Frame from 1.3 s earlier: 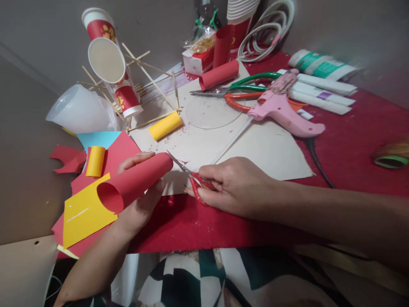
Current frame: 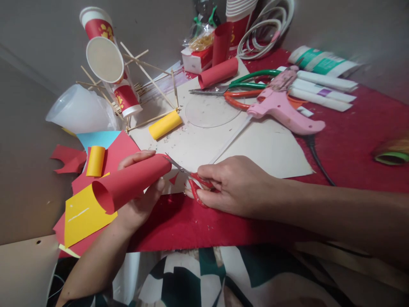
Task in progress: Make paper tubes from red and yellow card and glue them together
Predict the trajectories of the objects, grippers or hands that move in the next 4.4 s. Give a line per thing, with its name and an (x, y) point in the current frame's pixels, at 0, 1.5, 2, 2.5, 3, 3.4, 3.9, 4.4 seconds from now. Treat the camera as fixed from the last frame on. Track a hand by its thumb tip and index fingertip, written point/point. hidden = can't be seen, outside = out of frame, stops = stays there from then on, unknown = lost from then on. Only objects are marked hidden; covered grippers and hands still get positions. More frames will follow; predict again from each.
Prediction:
red paper tube: (131, 182) (162, 153) (160, 149) (164, 148) (163, 155) stops
small red-handled scissors: (192, 177) (199, 157) (201, 159) (204, 155) (213, 150) (212, 151) (199, 186) (190, 184)
left hand: (164, 179)/(147, 155) (177, 170)/(156, 142) (184, 156)/(153, 128) (191, 162)/(171, 144) (163, 181)/(158, 177) (177, 200)/(175, 203) (144, 260)/(146, 252) (194, 189)/(194, 182)
right hand: (193, 189)/(209, 191) (177, 175)/(218, 180) (177, 173)/(221, 182) (182, 165)/(228, 179) (189, 164)/(228, 182) (186, 165)/(222, 183) (188, 211)/(218, 205) (192, 191)/(202, 189)

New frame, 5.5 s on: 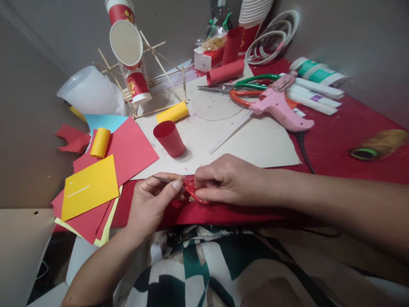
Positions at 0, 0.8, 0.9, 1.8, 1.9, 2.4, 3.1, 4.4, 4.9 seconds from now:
red paper tube: (169, 139) (169, 139) (169, 139) (168, 137) (166, 137) (139, 143) (168, 180) (186, 135) (174, 119)
small red-handled scissors: (189, 186) (182, 175) (194, 178) (232, 106) (231, 105) (227, 110) (209, 125) (241, 109) (241, 108)
left hand: (183, 182)/(183, 181) (173, 166)/(175, 166) (184, 167)/(187, 169) (193, 138)/(152, 120) (190, 133)/(166, 126) (179, 141)/(156, 121) (197, 181)/(187, 162) (223, 132)/(194, 109) (223, 105)/(187, 97)
right hand: (196, 193)/(207, 196) (201, 180)/(198, 197) (210, 191)/(203, 205) (217, 119)/(223, 135) (214, 122)/(222, 134) (209, 122)/(225, 145) (193, 135)/(203, 155) (231, 95)/(207, 117) unknown

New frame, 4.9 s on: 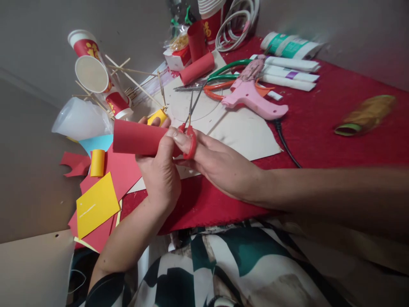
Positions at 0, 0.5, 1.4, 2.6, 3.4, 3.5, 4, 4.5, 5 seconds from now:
red paper tube: (144, 139) (126, 137) (111, 216) (115, 212) (109, 206) (109, 206) (115, 208) stops
small red-handled scissors: (188, 125) (182, 127) (169, 179) (171, 178) (170, 175) stops
left hand: (172, 125)/(148, 120) (150, 138)/(137, 136) (150, 175)/(125, 179) (154, 177)/(126, 174) (149, 175)/(125, 169) (149, 174)/(125, 169) (152, 175)/(129, 173) (154, 175)/(131, 171) (155, 177)/(130, 170)

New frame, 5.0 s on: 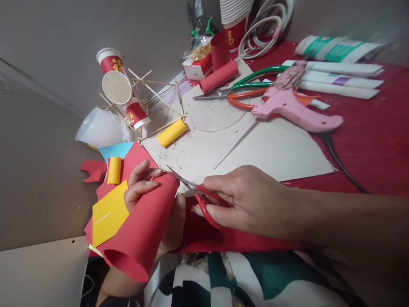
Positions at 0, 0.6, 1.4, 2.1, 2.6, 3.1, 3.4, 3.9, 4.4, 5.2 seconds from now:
red paper tube: (144, 227) (133, 222) (136, 222) (135, 214) (133, 188) (131, 198) (131, 198) (135, 195) (135, 186) (141, 189)
small red-handled scissors: (196, 189) (198, 192) (197, 190) (196, 188) (197, 185) (197, 185) (197, 184) (197, 182) stops
left hand: (183, 193)/(159, 187) (178, 193)/(153, 182) (180, 192)/(156, 183) (178, 191)/(155, 179) (173, 175)/(148, 162) (174, 179)/(147, 166) (174, 180)/(147, 166) (180, 182)/(155, 166) (177, 181)/(152, 157) (187, 187)/(157, 162)
right hand: (204, 202)/(225, 204) (204, 210)/(222, 209) (204, 204)/(224, 207) (204, 202)/(224, 206) (202, 196)/(219, 202) (200, 195)/(218, 201) stops

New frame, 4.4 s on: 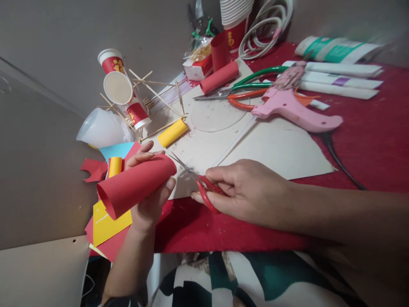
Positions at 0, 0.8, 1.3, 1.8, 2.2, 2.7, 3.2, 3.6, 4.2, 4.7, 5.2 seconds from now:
red paper tube: (136, 185) (142, 187) (142, 186) (144, 187) (142, 178) (145, 184) (152, 187) (145, 185) (148, 186) stops
left hand: (178, 181)/(153, 156) (188, 186)/(158, 161) (184, 182)/(156, 160) (192, 190)/(163, 160) (169, 176)/(155, 160) (180, 180)/(157, 158) (189, 181)/(166, 158) (182, 179)/(158, 155) (185, 181)/(164, 157) stops

